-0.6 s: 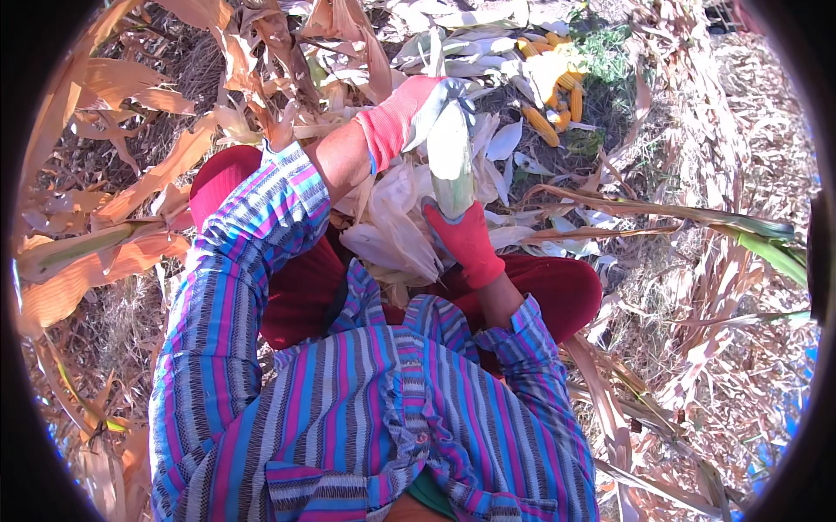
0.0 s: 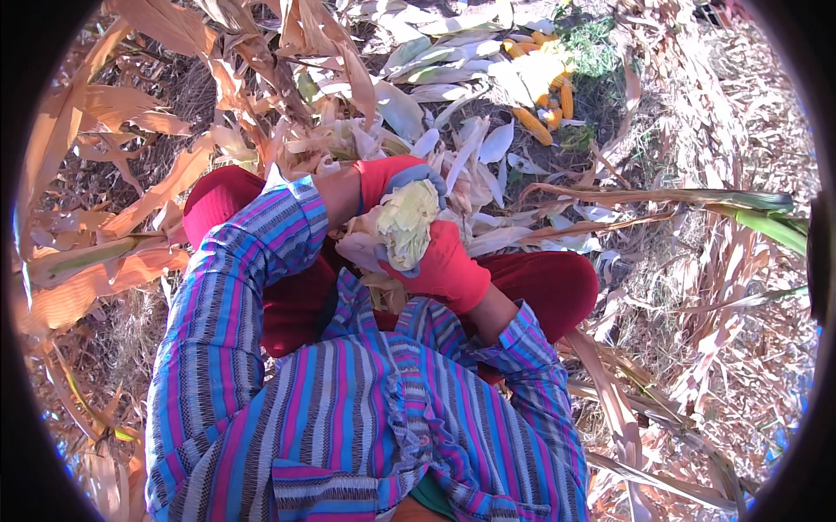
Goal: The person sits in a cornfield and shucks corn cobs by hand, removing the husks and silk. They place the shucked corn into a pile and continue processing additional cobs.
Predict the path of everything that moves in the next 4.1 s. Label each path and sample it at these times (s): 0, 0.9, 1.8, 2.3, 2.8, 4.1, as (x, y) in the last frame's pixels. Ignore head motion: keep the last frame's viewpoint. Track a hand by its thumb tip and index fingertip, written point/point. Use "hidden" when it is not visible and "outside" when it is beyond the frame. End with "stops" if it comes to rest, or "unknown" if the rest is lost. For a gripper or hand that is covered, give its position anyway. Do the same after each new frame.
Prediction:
corn cob in pale green husk: (408, 219) (482, 173) (390, 64) (381, 68) (414, 77) (473, 162)
torn pale corn husk piece: hidden hidden (496, 141) (552, 163) hidden hidden
left hand: (435, 200)/(439, 204) (477, 195)/(506, 140) (332, 6)/(357, 2) (303, 2)/outside (362, 21)/(383, 23) (474, 189)/(478, 179)
right hand: (383, 259)/(382, 224) (446, 221)/(444, 188) (508, 165)/(494, 176) (552, 175)/(514, 158) (421, 182)/(389, 182) (519, 158)/(507, 141)

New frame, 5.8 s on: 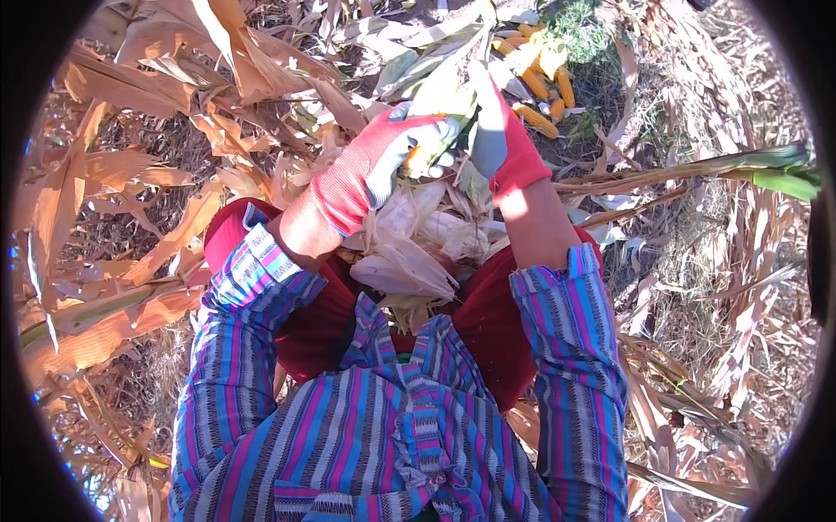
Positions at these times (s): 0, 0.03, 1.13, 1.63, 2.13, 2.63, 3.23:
corn cob in pale green husk: (441, 107) (403, 114) (449, 133) (453, 136) (447, 138) (441, 159) (430, 179)
left hand: (425, 131)/(434, 124) (410, 140)/(422, 131) (435, 154)/(456, 150) (441, 177)/(447, 140) (449, 166)/(455, 149) (447, 188)/(437, 149) (449, 207)/(452, 163)
right hand: (462, 72)/(428, 78) (454, 85)/(418, 93) (488, 141)/(472, 155) (497, 135)/(482, 144) (480, 145)/(469, 164) (477, 149)/(468, 138) (523, 132)/(488, 123)

